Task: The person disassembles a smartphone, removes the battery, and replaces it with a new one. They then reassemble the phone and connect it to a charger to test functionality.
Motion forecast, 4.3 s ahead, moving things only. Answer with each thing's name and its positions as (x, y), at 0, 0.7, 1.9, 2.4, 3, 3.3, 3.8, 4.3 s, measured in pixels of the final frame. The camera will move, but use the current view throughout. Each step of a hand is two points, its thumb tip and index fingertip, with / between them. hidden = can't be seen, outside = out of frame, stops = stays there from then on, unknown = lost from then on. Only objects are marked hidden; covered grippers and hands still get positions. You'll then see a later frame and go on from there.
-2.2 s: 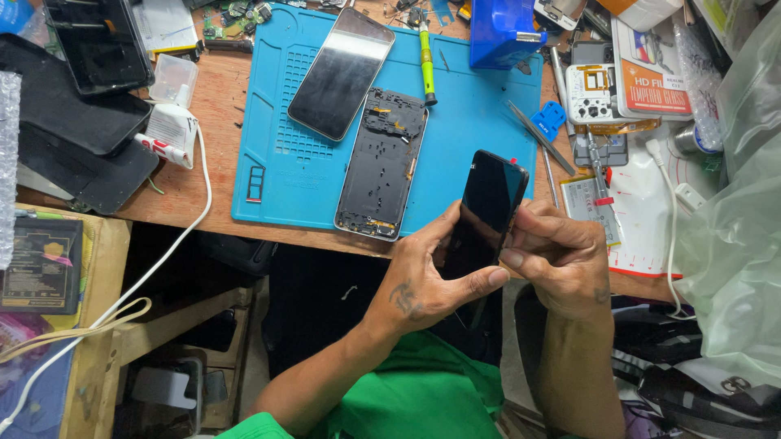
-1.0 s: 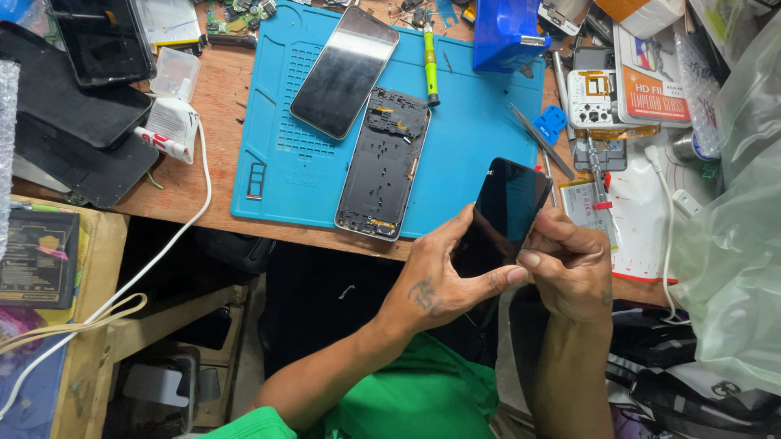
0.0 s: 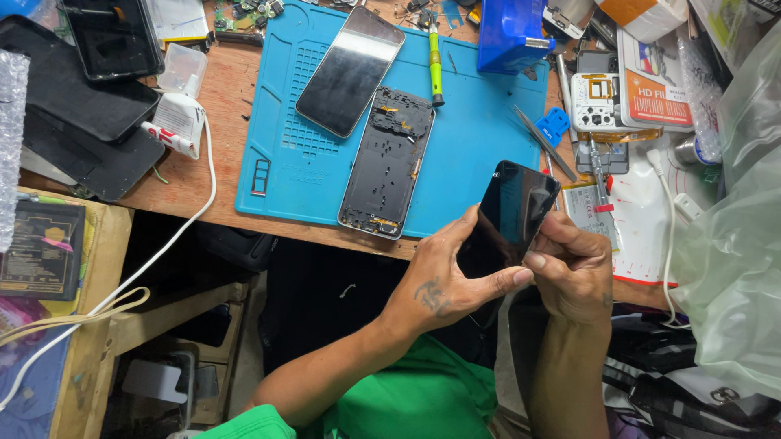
black smartphone: (508, 223) (507, 223) (507, 222) (507, 224) (507, 224) (505, 223) (504, 192) (540, 221)
left hand: (528, 284)/(475, 206) (527, 282)/(474, 206) (528, 283)/(475, 206) (531, 284)/(479, 203) (530, 285)/(480, 205) (527, 282)/(480, 207) (531, 242)/(485, 183) (531, 257)/(500, 271)
right hand: (538, 257)/(542, 214) (536, 257)/(544, 217) (535, 256)/(540, 217) (534, 258)/(537, 216) (534, 257)/(541, 217) (538, 256)/(542, 215) (503, 268)/(513, 240) (542, 312)/(537, 282)

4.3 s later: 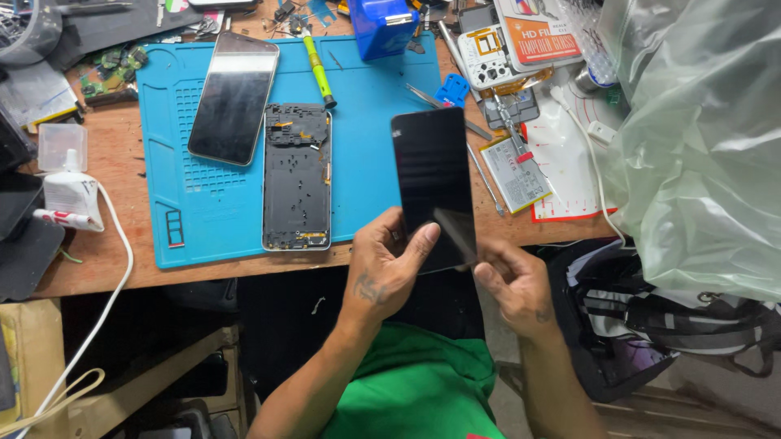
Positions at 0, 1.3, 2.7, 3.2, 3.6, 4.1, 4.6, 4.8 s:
black smartphone: (434, 189) (398, 159) (351, 142) (373, 132) (370, 134) (366, 131) (376, 149) (398, 161)
white multi-head charging cable: hidden (502, 310) (480, 209) (465, 230) (462, 236) (457, 241) (459, 253) (462, 264)
left hand: (437, 225)/(416, 247) (417, 193)/(414, 188) (386, 171)/(378, 168) (394, 159)/(394, 142) (398, 166)/(395, 152) (408, 172)/(393, 160) (406, 185)/(398, 172) (418, 197)/(416, 177)
right hand: (480, 271)/(469, 244) (497, 303)/(496, 293) (459, 193)/(466, 175) (457, 213)/(463, 198) (448, 216)/(457, 208) (443, 216)/(451, 211) (457, 209)/(463, 193) (458, 186)/(460, 150)

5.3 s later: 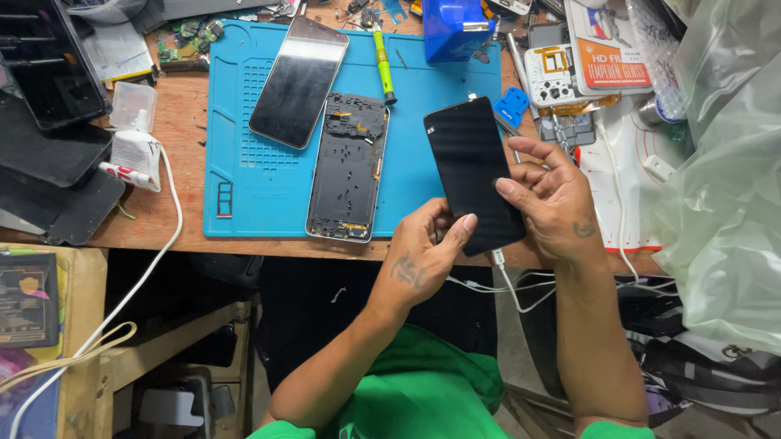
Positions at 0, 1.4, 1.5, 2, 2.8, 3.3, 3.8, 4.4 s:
left hand: (473, 219)/(474, 210) (445, 243)/(437, 208) (444, 245)/(437, 209) (444, 250)/(435, 210) (455, 255)/(450, 226) (456, 239)/(458, 229) (456, 206)/(457, 196) (452, 209)/(454, 201)
right hand: (501, 186)/(510, 144) (464, 189)/(499, 146) (453, 196)/(497, 146) (445, 196)/(501, 141) (478, 208)/(537, 148) (540, 252)/(554, 248) (555, 208)/(556, 201) (561, 211)/(559, 204)

